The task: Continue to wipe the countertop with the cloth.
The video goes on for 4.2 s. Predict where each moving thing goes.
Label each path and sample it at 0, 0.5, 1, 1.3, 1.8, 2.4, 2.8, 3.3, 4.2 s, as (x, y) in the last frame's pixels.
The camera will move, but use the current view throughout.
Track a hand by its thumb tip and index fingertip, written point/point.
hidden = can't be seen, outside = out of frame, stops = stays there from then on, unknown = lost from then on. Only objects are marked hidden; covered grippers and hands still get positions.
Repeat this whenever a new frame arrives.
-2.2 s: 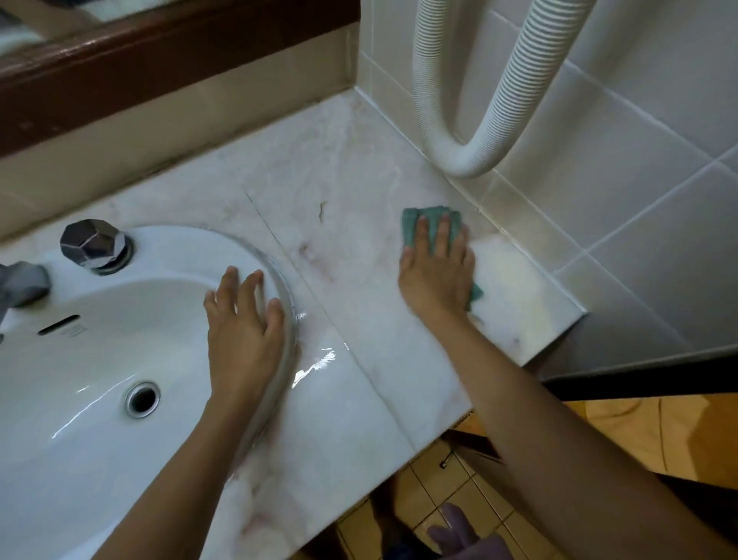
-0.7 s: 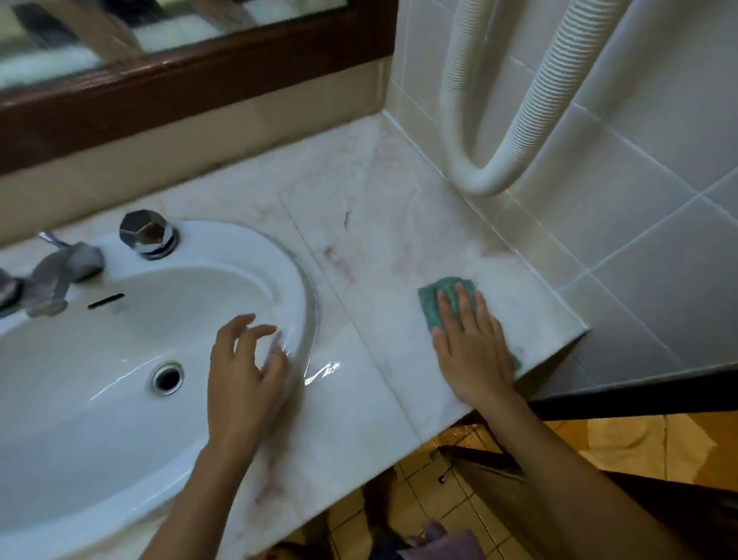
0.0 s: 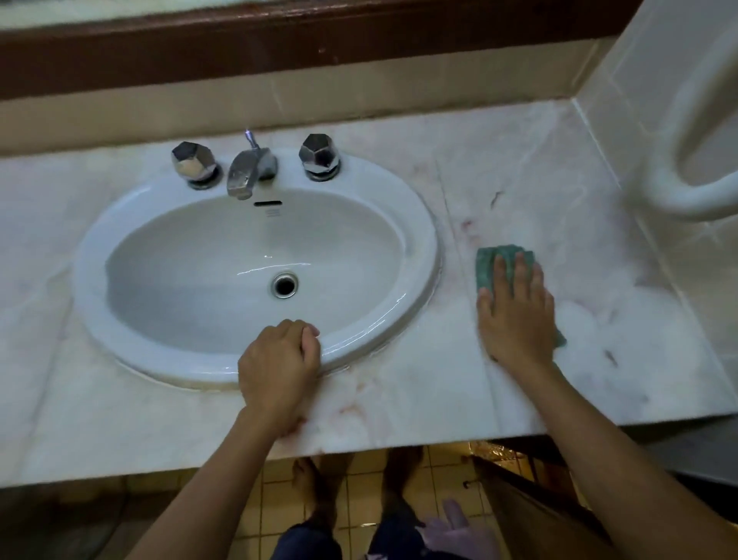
green cleaning cloth: (514, 291) (414, 381) (141, 466) (201, 451) (17, 443) (28, 353) (41, 342) outside (19, 355)
left hand: (300, 332)/(314, 337) (248, 401)/(265, 386) outside outside outside outside outside outside outside
right hand: (488, 291)/(506, 259) (383, 375)/(411, 338) (108, 479)/(135, 423) (175, 469)/(208, 413) outside outside/(8, 319) (12, 359)/(23, 316) outside (4, 383)/(6, 347)

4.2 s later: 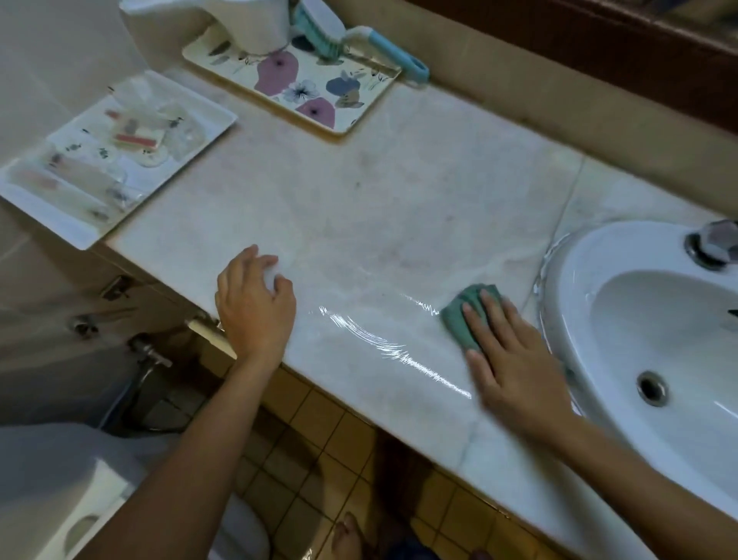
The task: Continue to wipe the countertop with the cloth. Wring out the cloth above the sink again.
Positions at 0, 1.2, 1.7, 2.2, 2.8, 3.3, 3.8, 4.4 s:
green cleaning cloth: (494, 333) (324, 314) (604, 485) outside outside outside outside outside
left hand: (277, 278)/(275, 261) (225, 269)/(209, 259) (390, 419)/(394, 401) (550, 547)/(579, 539) outside outside outside outside
right hand: (470, 350)/(466, 307) (298, 339)/(297, 289) (579, 500)/(568, 446) outside outside outside outside outside

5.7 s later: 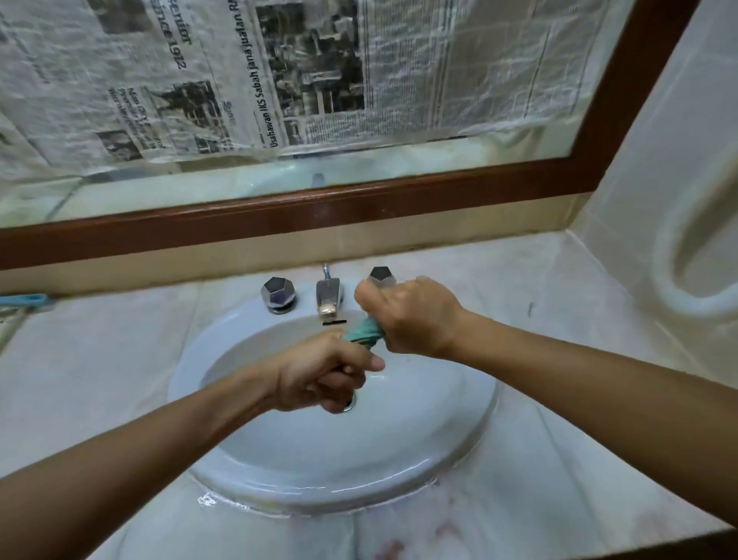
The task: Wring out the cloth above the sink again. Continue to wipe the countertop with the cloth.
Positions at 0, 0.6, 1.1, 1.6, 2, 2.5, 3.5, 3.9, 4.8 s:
green cleaning cloth: (366, 331) (383, 336) (438, 429) (648, 418) (588, 404) (575, 299) (580, 462) (564, 399) (552, 495)
left hand: (380, 374)/(349, 361) (393, 364)/(364, 364) (388, 392)/(423, 359) (491, 452)/(492, 390) (504, 376)/(485, 343) (502, 375)/(483, 343) (497, 363)/(487, 342) (476, 416)/(465, 391) (443, 450)/(430, 432)
right hand: (394, 319)/(370, 290) (400, 329)/(384, 304) (435, 404)/(404, 429) (636, 439)/(630, 421) (562, 390)/(560, 369) (556, 287)/(565, 274) (556, 469)/(560, 427) (545, 387)/(556, 365) (528, 503)/(528, 452)

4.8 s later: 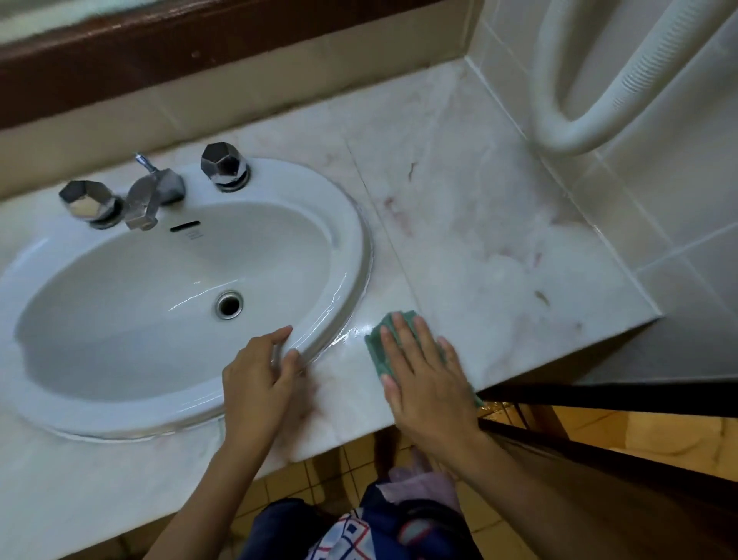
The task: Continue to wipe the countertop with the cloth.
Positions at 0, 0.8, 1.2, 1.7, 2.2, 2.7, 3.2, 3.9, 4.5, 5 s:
green cleaning cloth: (413, 360) (389, 338) (276, 441) (93, 521) (175, 477) (95, 501) outside outside outside outside
left hand: (292, 346)/(291, 328) (237, 440)/(240, 405) (152, 513)/(166, 476) outside/(13, 539) outside/(18, 537) outside outside outside outside outside
right hand: (388, 373)/(393, 325) (356, 333)/(382, 294) (249, 459)/(266, 403) (62, 535)/(88, 476) (134, 474)/(182, 438) (70, 516)/(77, 457) outside outside outside outside

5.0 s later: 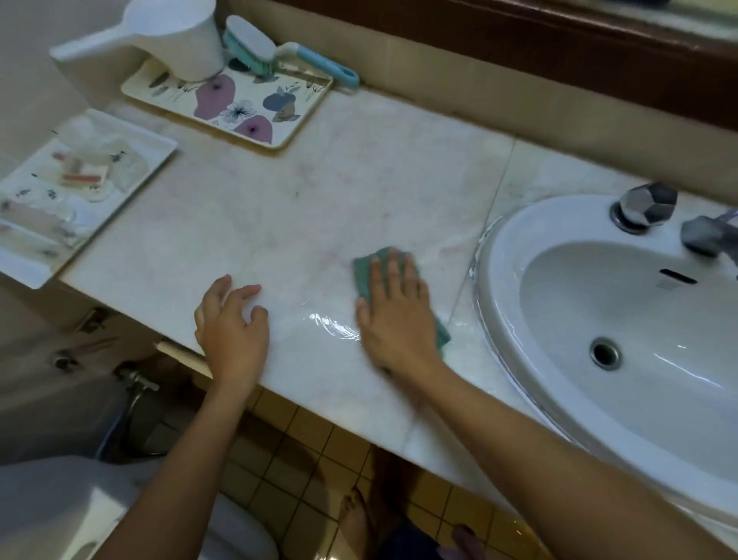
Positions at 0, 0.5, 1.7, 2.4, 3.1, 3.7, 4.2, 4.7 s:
green cleaning cloth: (395, 297) (386, 323) (364, 333) (395, 159) (352, 184) (227, 198) (231, 261) (282, 334)
left hand: (256, 306)/(256, 288) (429, 323)/(386, 282) (383, 347)/(389, 301) (414, 158)/(408, 130) (374, 189)/(371, 157) (249, 187)/(223, 164) (253, 259)/(244, 220) (309, 343)/(303, 291)
right hand: (365, 298)/(380, 258) (534, 328)/(533, 331) (512, 313)/(523, 331) (490, 300)/(512, 319) (418, 276)/(437, 246) (400, 272)/(420, 244) stops

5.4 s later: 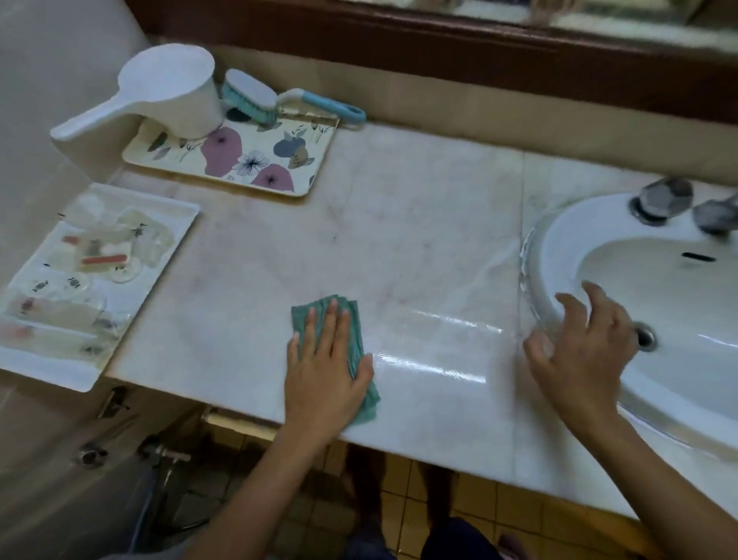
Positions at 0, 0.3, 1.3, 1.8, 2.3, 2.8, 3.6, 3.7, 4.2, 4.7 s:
green cleaning cloth: (332, 354) (338, 286) (388, 305) (464, 222) (477, 331) (424, 284) (274, 359) (209, 330) (382, 366) (370, 281)
left hand: (366, 354)/(336, 307) (363, 279)/(325, 250) (431, 312)/(424, 271) (489, 229)/(492, 203) (513, 360)/(515, 319) (455, 281)/(443, 245) (301, 345)/(284, 305) (236, 314)/(212, 285) (420, 367)/(408, 325) (360, 306)/(350, 280)
right hand: (539, 332)/(563, 301) (555, 343)/(587, 324) (555, 315)/(579, 311) (559, 310)/(576, 313) (560, 311)/(577, 313) (564, 309)/(583, 323) (480, 329)/(493, 301) (466, 339)/(474, 312) (470, 338)/(475, 312) (471, 343)/(475, 322)

